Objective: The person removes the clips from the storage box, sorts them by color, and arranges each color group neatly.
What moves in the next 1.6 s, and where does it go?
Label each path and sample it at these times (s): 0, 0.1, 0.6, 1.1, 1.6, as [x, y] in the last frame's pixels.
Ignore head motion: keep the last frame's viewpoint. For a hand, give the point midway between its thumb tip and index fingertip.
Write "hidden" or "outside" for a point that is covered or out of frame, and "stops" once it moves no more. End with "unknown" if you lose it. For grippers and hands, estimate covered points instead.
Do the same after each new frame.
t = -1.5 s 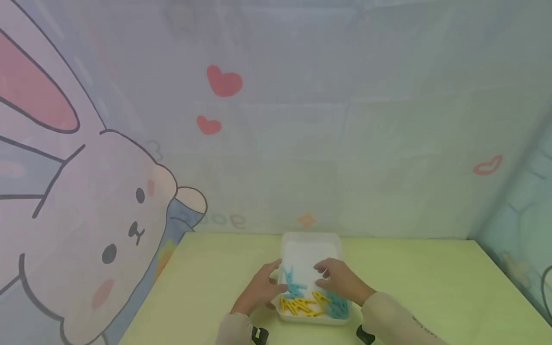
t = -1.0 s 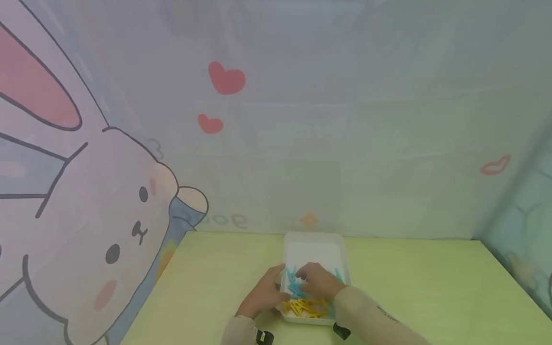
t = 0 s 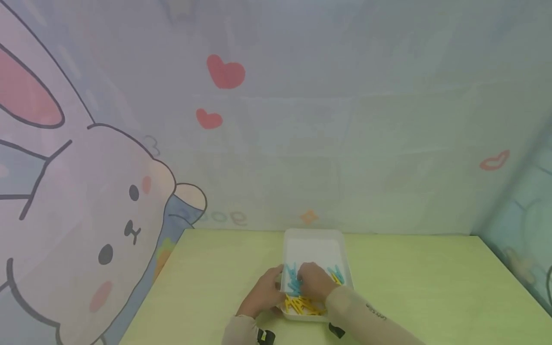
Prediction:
blue clothespin: [297, 284] [297, 284] [307, 272] [327, 259] [352, 256]
right hand: [298, 276] [298, 276] [307, 267] [325, 255] [348, 251]

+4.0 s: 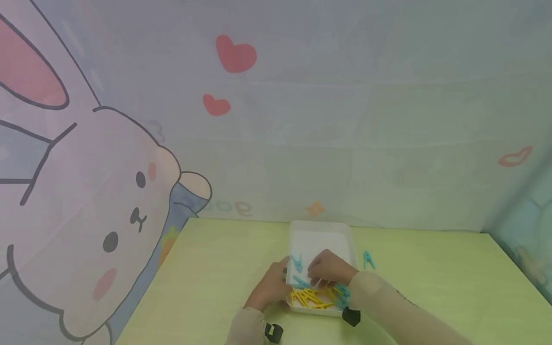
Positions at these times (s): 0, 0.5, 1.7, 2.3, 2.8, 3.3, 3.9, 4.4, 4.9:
blue clothespin: [301, 283] [301, 283] hidden [307, 264] [324, 254] [348, 247] [373, 252] [382, 255] [382, 257]
right hand: [306, 268] [303, 267] [296, 266] [304, 264] [318, 248] [340, 243] [365, 246] [377, 251] [377, 253]

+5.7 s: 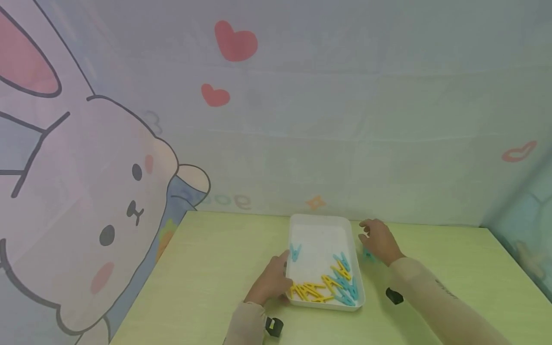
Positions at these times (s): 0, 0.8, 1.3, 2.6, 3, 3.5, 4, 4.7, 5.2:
blue clothespin: [295, 252] [295, 252] [295, 252] [315, 247] [335, 236] [373, 233] [395, 242] [399, 251] hidden
right hand: [354, 227] [303, 236] [292, 243] [314, 244] [330, 235] [365, 231] [388, 240] [393, 248] [391, 253]

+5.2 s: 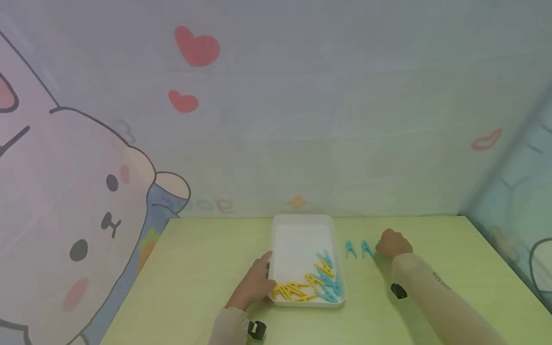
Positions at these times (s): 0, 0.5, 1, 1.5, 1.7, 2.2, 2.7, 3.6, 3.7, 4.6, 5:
blue clothespin: [329, 297] [329, 297] [329, 297] [329, 297] [328, 293] [324, 284] [320, 275] [315, 268] [317, 261] [354, 232] [375, 229]
right hand: [374, 243] [372, 234] [342, 233] [320, 271] [318, 278] [317, 277] [322, 270] [309, 263] [310, 257] [346, 229] [364, 226]

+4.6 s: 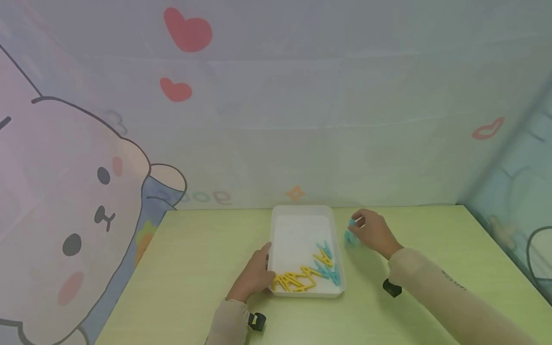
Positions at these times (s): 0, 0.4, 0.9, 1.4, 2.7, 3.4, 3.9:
blue clothespin: [353, 223] [374, 220] [392, 222] [396, 228] hidden [399, 238] [399, 238]
right hand: [344, 221] [363, 218] [380, 218] [387, 224] [383, 224] [348, 224] [327, 257]

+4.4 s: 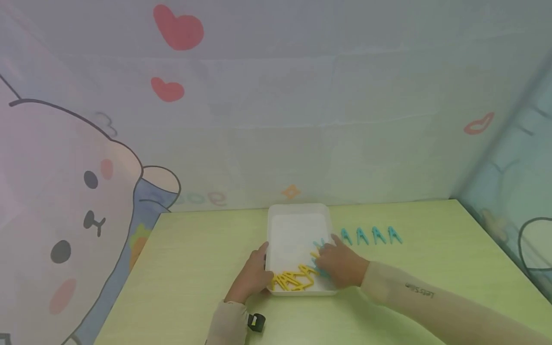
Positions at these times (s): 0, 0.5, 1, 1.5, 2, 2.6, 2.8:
blue clothespin: hidden hidden [324, 274] [316, 272] [314, 272] [317, 257] [324, 244]
right hand: [322, 265] [319, 263] [320, 269] [314, 268] [313, 269] [311, 251] [318, 241]

